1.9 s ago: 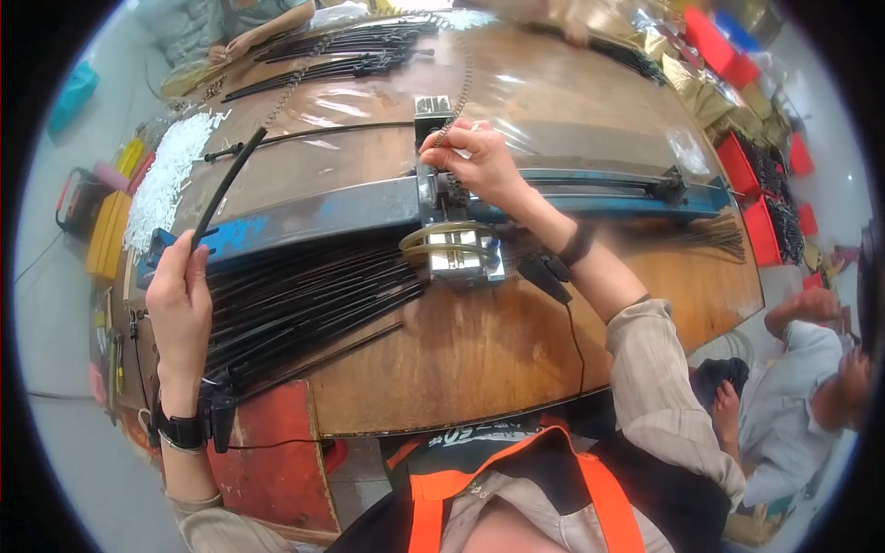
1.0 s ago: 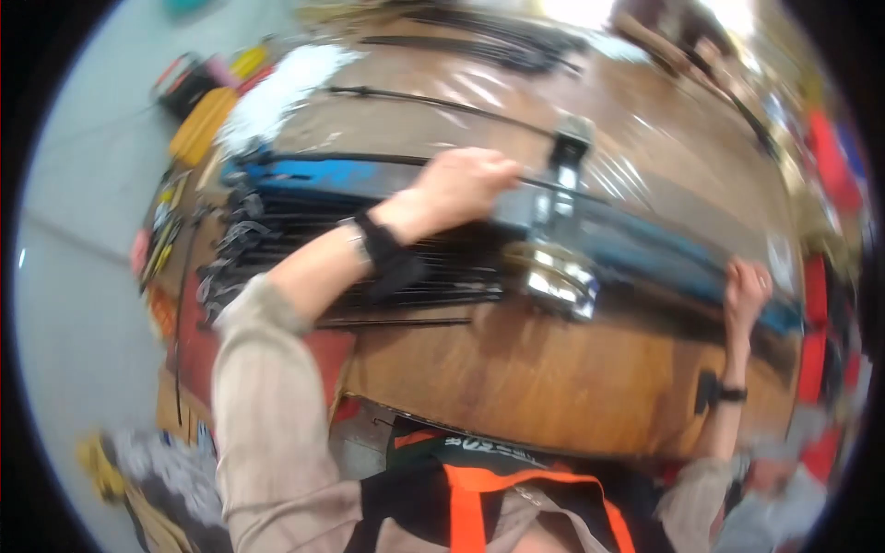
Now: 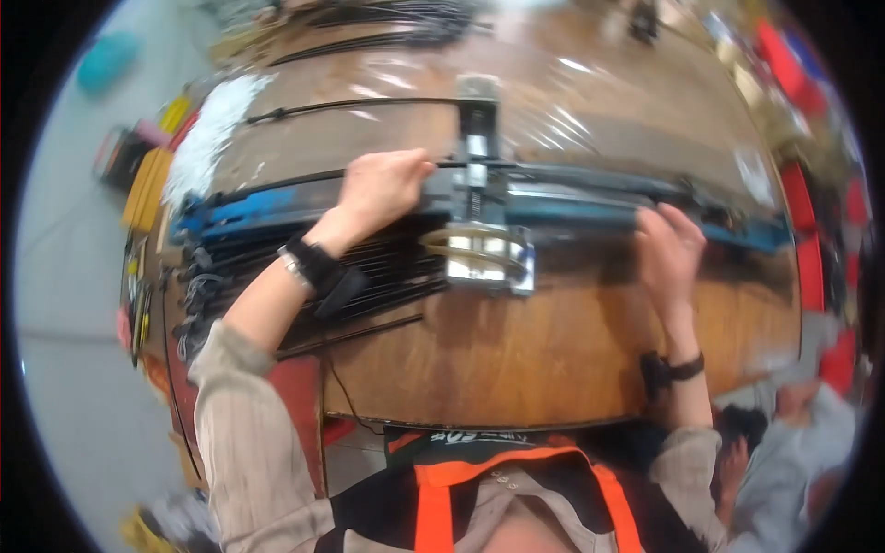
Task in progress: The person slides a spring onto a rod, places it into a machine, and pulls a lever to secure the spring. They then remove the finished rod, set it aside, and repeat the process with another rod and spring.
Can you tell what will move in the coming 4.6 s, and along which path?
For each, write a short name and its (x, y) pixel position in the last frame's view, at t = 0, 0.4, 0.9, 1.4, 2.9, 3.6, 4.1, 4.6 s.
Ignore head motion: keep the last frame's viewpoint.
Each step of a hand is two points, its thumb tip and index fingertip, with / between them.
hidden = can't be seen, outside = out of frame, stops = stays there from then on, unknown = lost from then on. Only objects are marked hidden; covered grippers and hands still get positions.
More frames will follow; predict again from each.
black rod: (332, 174) (330, 179) (323, 156) hidden (353, 109) stops
black rod: (332, 340) (332, 340) (332, 340) (309, 346) (494, 202) (401, 192) (332, 240) (251, 156)
long coil spring: hidden hidden hidden hidden (624, 216) (629, 213) (577, 210) (497, 54)
left hand: (429, 167)/(419, 168) (429, 166)/(417, 170) (416, 156)/(412, 151) (371, 338)/(362, 332) (498, 213)/(552, 197) (430, 212)/(471, 178) (395, 235)/(439, 208) (253, 164)/(252, 139)
right hand: (646, 234)/(645, 211) (590, 257)/(591, 240) (570, 270)/(573, 262) (544, 309)/(540, 301) (637, 236)/(658, 208) (632, 246)/(636, 225) (608, 256)/(620, 231) (579, 188)/(576, 180)

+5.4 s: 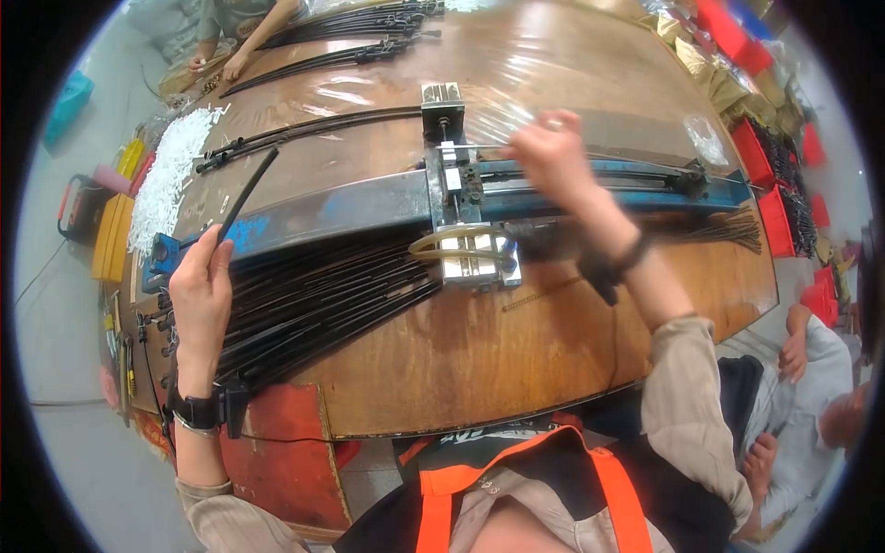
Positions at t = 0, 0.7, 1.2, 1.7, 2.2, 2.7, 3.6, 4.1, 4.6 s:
black rod: (219, 242) (293, 201) (307, 199) (315, 202) (288, 156) hidden hidden hidden hidden
black rod: hidden hidden hidden hidden hidden (313, 371) (450, 296) (463, 202) (385, 198)
long coil spring: (415, 131) (561, 166) (534, 166) hidden hidden hidden hidden hidden hidden
long coil spring: hidden hidden hidden hidden hidden hidden (601, 265) (631, 199) (584, 194)
left hand: (222, 246)/(216, 228) (414, 177)/(397, 182) (402, 177)/(392, 182) (403, 180)/(389, 187) (337, 145)/(332, 141) (401, 335)/(388, 339) (470, 304)/(483, 283) (492, 201)/(523, 183) (386, 209)/(424, 175)
right hand: (513, 148)/(516, 151) (652, 166)/(654, 163) (588, 223)/(585, 206) (541, 241)/(540, 225) (519, 306)/(518, 294) (503, 286)/(499, 280) (562, 278)/(568, 253) (616, 210)/(635, 185) (593, 225)/(600, 196)

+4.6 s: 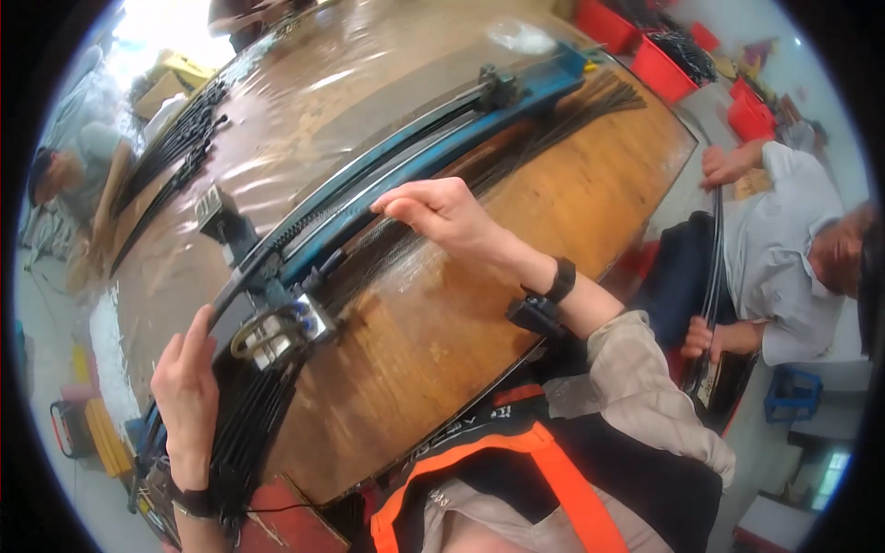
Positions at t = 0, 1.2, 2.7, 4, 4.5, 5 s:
black rod: (194, 339) (137, 470) (187, 335) (190, 345) (177, 333) (171, 248)
long coil spring: (353, 205) (102, 233) (359, 162) hidden hidden hidden
left hand: (203, 342)/(205, 304) (139, 491)/(136, 480) (221, 296)/(216, 297) (228, 290)/(223, 298) (214, 288)/(210, 290) (335, 370)/(331, 356)
right hand: (382, 225)/(371, 193) (216, 272)/(216, 266) (456, 104)/(460, 102) (379, 252)/(361, 240) (392, 296)/(381, 276) (390, 325)/(398, 316)

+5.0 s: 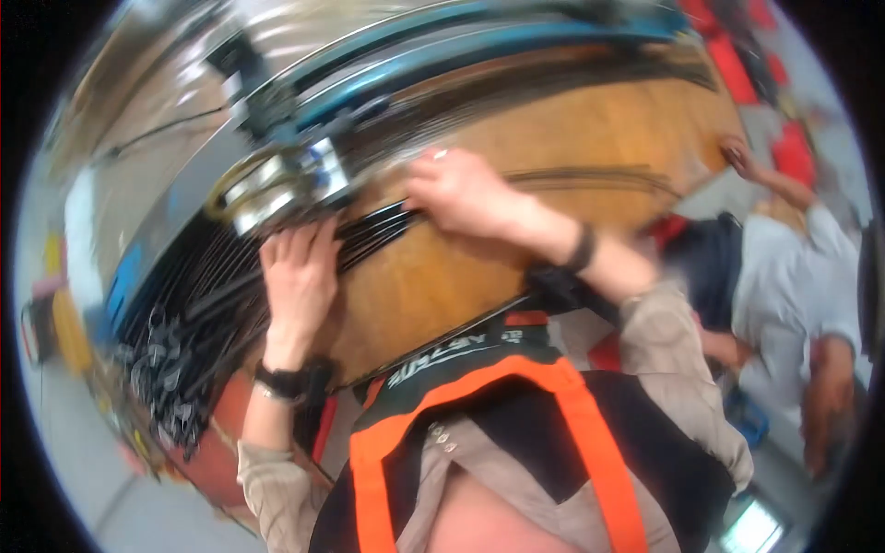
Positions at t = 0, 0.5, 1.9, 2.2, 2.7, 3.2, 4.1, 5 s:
black rod: (283, 260) (282, 267) (133, 274) (178, 198) (180, 191) (188, 190) (161, 189) (149, 131)
long coil spring: (512, 180) (537, 186) (281, 52) (422, 30) (424, 31) (382, 39) hidden hidden
left hand: (332, 248)/(331, 229) (320, 258)/(331, 227) (112, 279)/(106, 270) (199, 167)/(191, 165) (230, 126)/(219, 140) (230, 131)/(222, 140) (210, 129)/(204, 130) (298, 246)/(321, 200)
right hand: (410, 205)/(423, 197) (480, 207)/(487, 174) (386, 17)/(380, 22) outside outside (489, 39)/(473, 16) (419, 167)/(422, 147) (524, 165)/(531, 136)

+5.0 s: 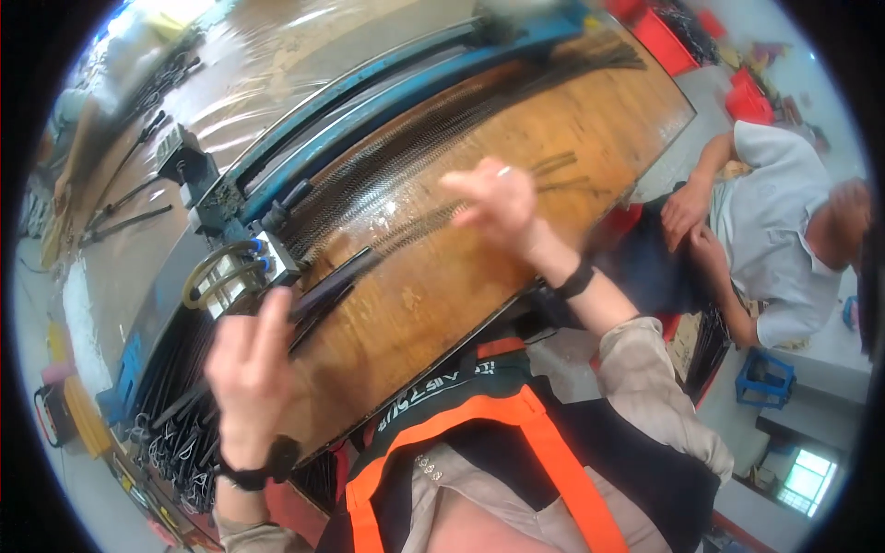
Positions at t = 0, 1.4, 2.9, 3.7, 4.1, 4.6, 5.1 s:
black rod: (256, 339) (159, 307) (163, 291) (122, 240) stops
black rod: hidden hidden hidden (273, 359) (221, 365) (110, 358) (129, 353)
long coil spring: (449, 210) (334, 104) hidden hidden hidden hidden hidden
long coil spring: hidden hidden hidden (452, 226) (409, 185) (192, 125) (166, 179)
left hand: (265, 327)/(272, 287) (164, 282)/(162, 270) (188, 231)/(185, 241) (293, 341)/(288, 316) (206, 355)/(196, 334) (94, 394)/(82, 381) (112, 380)/(102, 370)
right hand: (447, 211)/(447, 182) (428, 39)/(429, 37) (334, 206)/(319, 186) (371, 295)/(367, 277) (432, 183)/(415, 172) (188, 197)/(192, 190) (200, 190)/(204, 186)

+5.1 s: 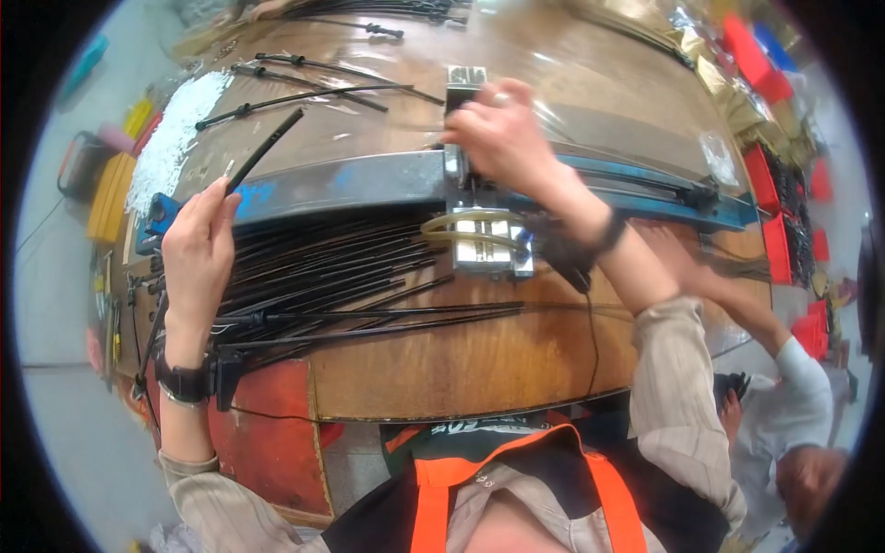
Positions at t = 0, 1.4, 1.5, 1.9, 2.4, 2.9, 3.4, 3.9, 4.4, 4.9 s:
black rod: (221, 194) (301, 174) (300, 173) (297, 170) (291, 167) (296, 97) (296, 97) hidden hidden hidden
black rod: hidden hidden hidden hidden hidden (385, 321) (428, 320) (316, 212) (204, 210) (227, 201)
long coil spring: (429, 97) (514, 159) hidden hidden hidden hidden hidden hidden hidden hidden
long coil spring: hidden hidden hidden hidden hidden (577, 314) (612, 313) (582, 211) (506, 83) (446, 122)
left hand: (223, 203)/(218, 183) (421, 155)/(405, 158) (420, 154)/(404, 158) (413, 152)/(399, 155) (412, 147)/(403, 149) (374, 221)/(376, 210) (440, 325)/(451, 309) (313, 222)/(329, 184) (203, 221)/(200, 191) (231, 209)/(231, 182)
right hand: (456, 135)/(464, 136) (551, 325)/(554, 321) (537, 336)/(538, 331) (544, 231)/(534, 218) (543, 219)/(535, 207) (534, 265)/(535, 249) (534, 320)/(545, 298) (625, 278)/(633, 264) (450, 134)/(447, 130) (513, 137)/(512, 139)

